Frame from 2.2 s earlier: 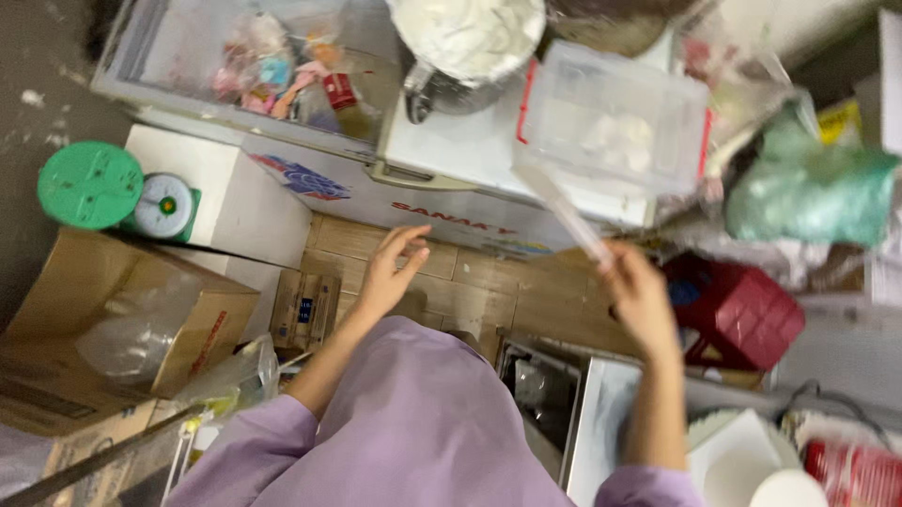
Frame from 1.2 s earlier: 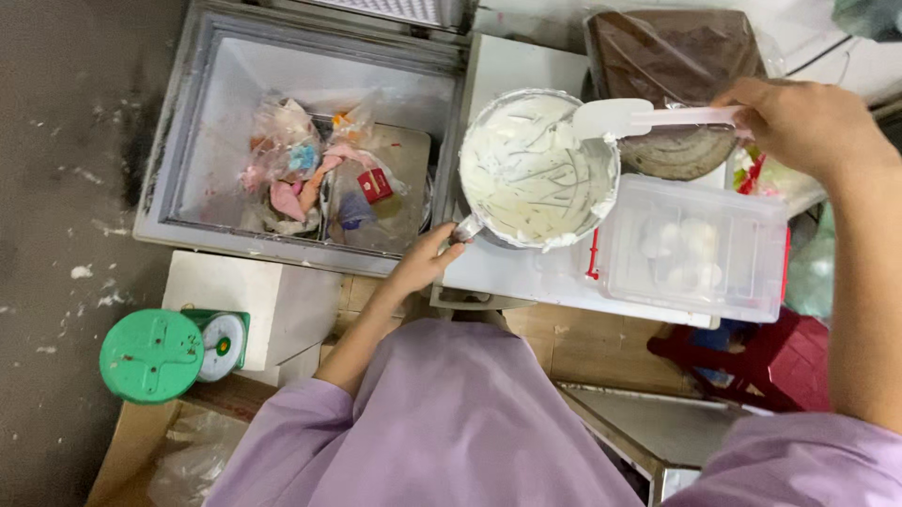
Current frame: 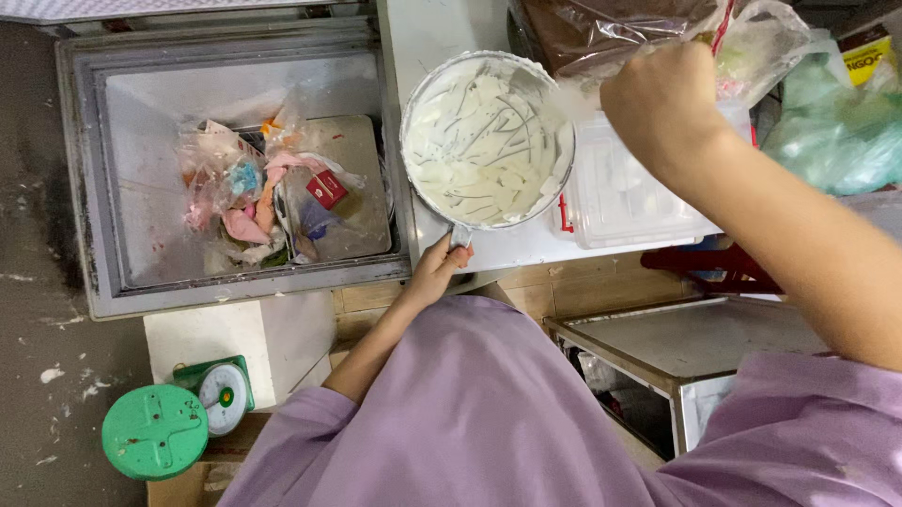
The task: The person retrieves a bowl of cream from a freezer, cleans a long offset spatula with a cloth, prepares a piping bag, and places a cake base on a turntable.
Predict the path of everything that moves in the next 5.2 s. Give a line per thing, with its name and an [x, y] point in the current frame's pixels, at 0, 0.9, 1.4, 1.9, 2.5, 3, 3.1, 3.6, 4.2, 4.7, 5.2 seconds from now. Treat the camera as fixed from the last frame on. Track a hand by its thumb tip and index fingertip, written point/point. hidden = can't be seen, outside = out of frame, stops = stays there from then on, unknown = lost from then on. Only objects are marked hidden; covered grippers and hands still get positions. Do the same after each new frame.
white plastic spatula: [575, 96] [545, 162] [477, 172] [489, 156] [453, 164] [455, 171] [428, 197] [435, 189] [472, 198] [458, 184] [435, 176]
steel mixing bowl with handle: [488, 144] [491, 151] [474, 178] [463, 175] [462, 189] [465, 193] [461, 189] [451, 177] [448, 195] [453, 189] [463, 187]
left hand: [465, 249]/[469, 254] [480, 259]/[483, 259] [463, 284]/[444, 259] [455, 263]/[367, 207] [435, 268]/[354, 196] [464, 292]/[374, 239] [465, 312]/[386, 253] [438, 259]/[364, 173] [427, 282]/[361, 224] [446, 293]/[378, 216] [414, 281]/[378, 213]
right hand: [637, 120]/[629, 112] [595, 221]/[587, 192] [497, 177]/[488, 163] [517, 181]/[511, 165] [466, 176]/[460, 162] [468, 183]/[453, 166] [449, 206]/[434, 193] [450, 196]/[443, 185] [492, 210]/[484, 193] [489, 203]/[479, 188] [463, 198]/[459, 187]

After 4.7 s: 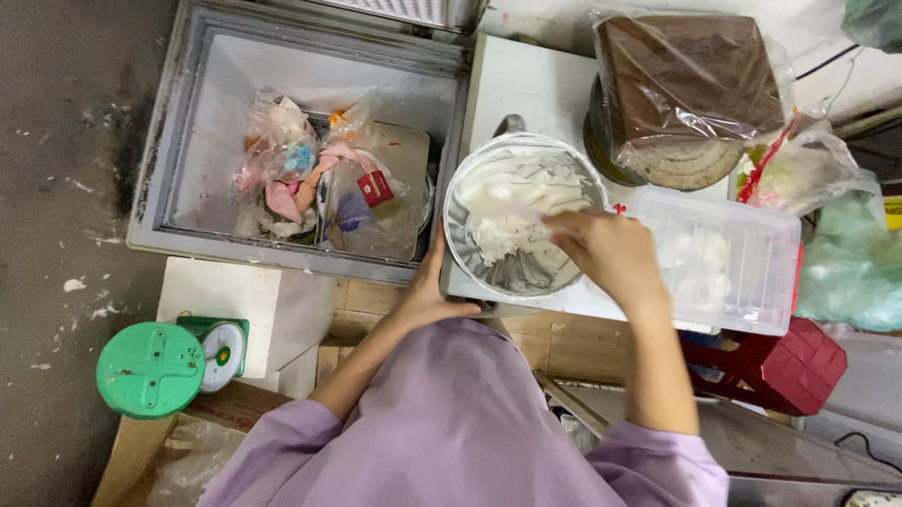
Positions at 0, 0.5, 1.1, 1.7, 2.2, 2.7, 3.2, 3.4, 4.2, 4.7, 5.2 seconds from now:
white plastic spatula: [524, 214] [504, 202] [532, 223] [549, 185] [505, 191] [507, 210] [526, 228] [541, 183] [554, 226] [562, 206] [562, 206]
steel mixing bowl with handle: [526, 217] [532, 218] [532, 216] [525, 216] [527, 213] [526, 216] [521, 215] [520, 221] [524, 225] [541, 206] [541, 206]
left hand: [479, 311]/[440, 222] [454, 291]/[439, 221] [438, 288]/[431, 227] [440, 215]/[433, 170] [466, 275]/[453, 250] [477, 319]/[459, 283] [475, 280]/[432, 190] [485, 302]/[428, 216] [475, 321]/[437, 263] [498, 311]/[466, 255] [520, 337]/[518, 315]
right hand: [548, 239]/[543, 223] [524, 228]/[523, 218] [554, 239]/[557, 228] [550, 219]/[558, 215] [516, 217]/[519, 208] [525, 221]/[522, 210] [534, 232]/[531, 218] [552, 224]/[550, 207] [583, 238]/[574, 229] [598, 242]/[613, 194] [728, 344]/[755, 307]

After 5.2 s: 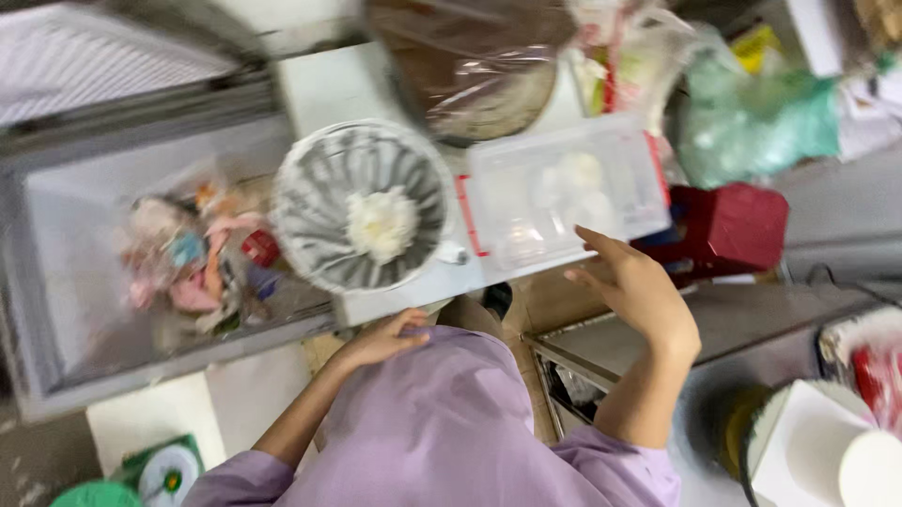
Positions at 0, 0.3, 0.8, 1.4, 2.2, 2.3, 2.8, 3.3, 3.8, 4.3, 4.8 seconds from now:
clear empty piping bag: hidden hidden hidden [848, 150] [712, 371] [703, 386] [701, 414] [667, 420] [682, 437] [658, 439] [614, 494]
left hand: [426, 339]/[423, 315] [568, 339]/[568, 312] [669, 258]/[657, 232] [765, 187]/[774, 101] [665, 417]/[650, 329] [647, 407]/[639, 354] [657, 404]/[648, 405] [638, 413]/[632, 404] [689, 462]/[683, 443] [612, 429]/[598, 436] [615, 448]/[626, 480]
right hand: [570, 274]/[584, 226] [677, 181]/[681, 155] [689, 63]/[701, 40] outside [795, 380]/[801, 395] [791, 403]/[796, 418] [719, 476]/[748, 436] [694, 453]/[682, 460] [646, 486]/[675, 479] [695, 477]/[681, 462] [660, 492]/[655, 489]

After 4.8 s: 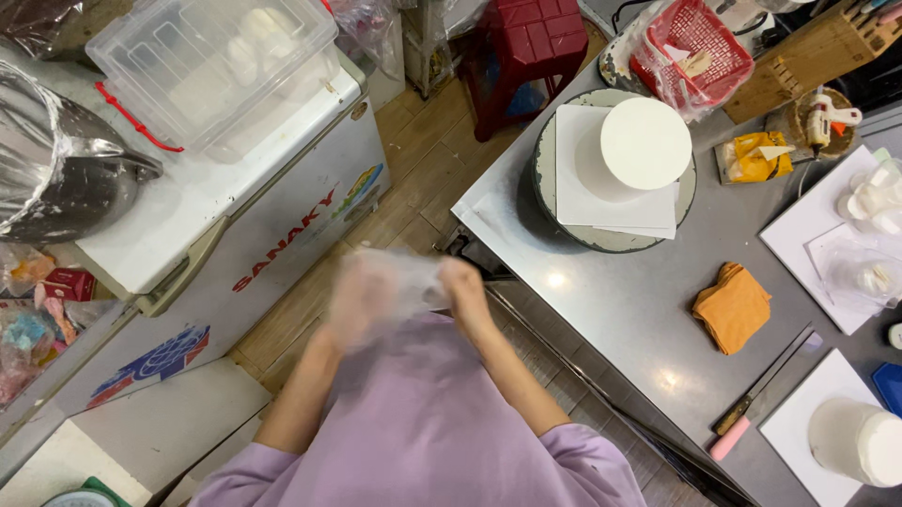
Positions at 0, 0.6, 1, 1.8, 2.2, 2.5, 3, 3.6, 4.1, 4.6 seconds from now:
clear empty piping bag: [392, 293] [409, 274] [447, 282] [415, 239] [428, 269] [370, 343] [177, 394] outside outside outside
packet with red label: [75, 287] [75, 287] [75, 287] [75, 287] [75, 287] [75, 287] [75, 287] [75, 287] [73, 301] outside
left hand: [366, 249]/[395, 273] [314, 248]/[389, 276] [453, 335]/[457, 319] [392, 240]/[375, 208] [321, 251]/[337, 247] [385, 337]/[401, 320] [179, 396]/[195, 358] outside outside outside
right hand: [440, 270]/[439, 270] [500, 240]/[479, 265] [425, 310]/[420, 289] [424, 255]/[419, 217] [456, 293]/[432, 262] [419, 352]/[406, 344] [231, 352]/[224, 352] [15, 310]/[9, 298] [79, 285]/[39, 297] [26, 345]/[2, 338]

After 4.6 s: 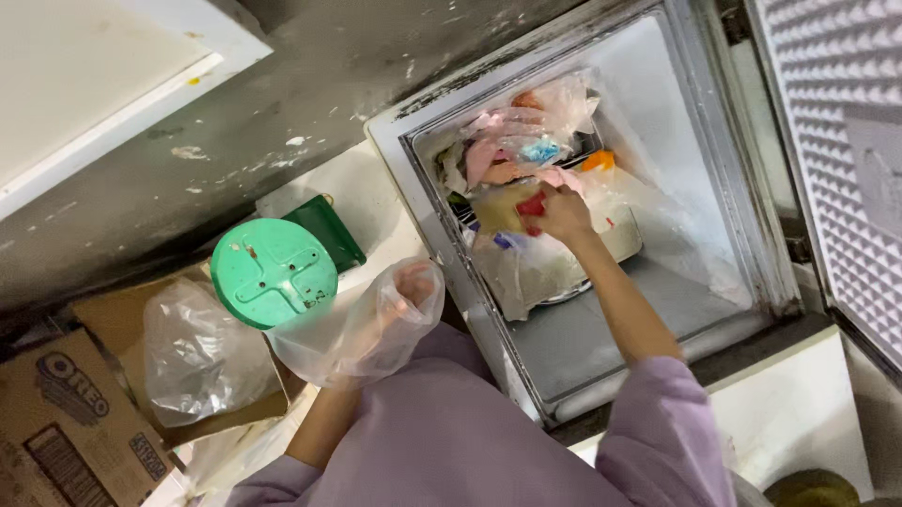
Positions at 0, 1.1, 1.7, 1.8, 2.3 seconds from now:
clear empty piping bag: [364, 327] [436, 242] stops
packet with red label: [510, 208] [475, 166] [475, 166] [475, 166] hidden
beige rectangular tray: [561, 242] [564, 244] [572, 210] [574, 196] [549, 148]
left hand: [413, 306]/[428, 269] [471, 212]/[483, 216] [457, 231]/[477, 216] [464, 237]/[487, 219] [461, 238]/[482, 212]
right hand: [525, 224]/[543, 190] [585, 261]/[582, 265] [576, 229]/[568, 245] [572, 208]/[564, 222] [545, 157]/[545, 163]

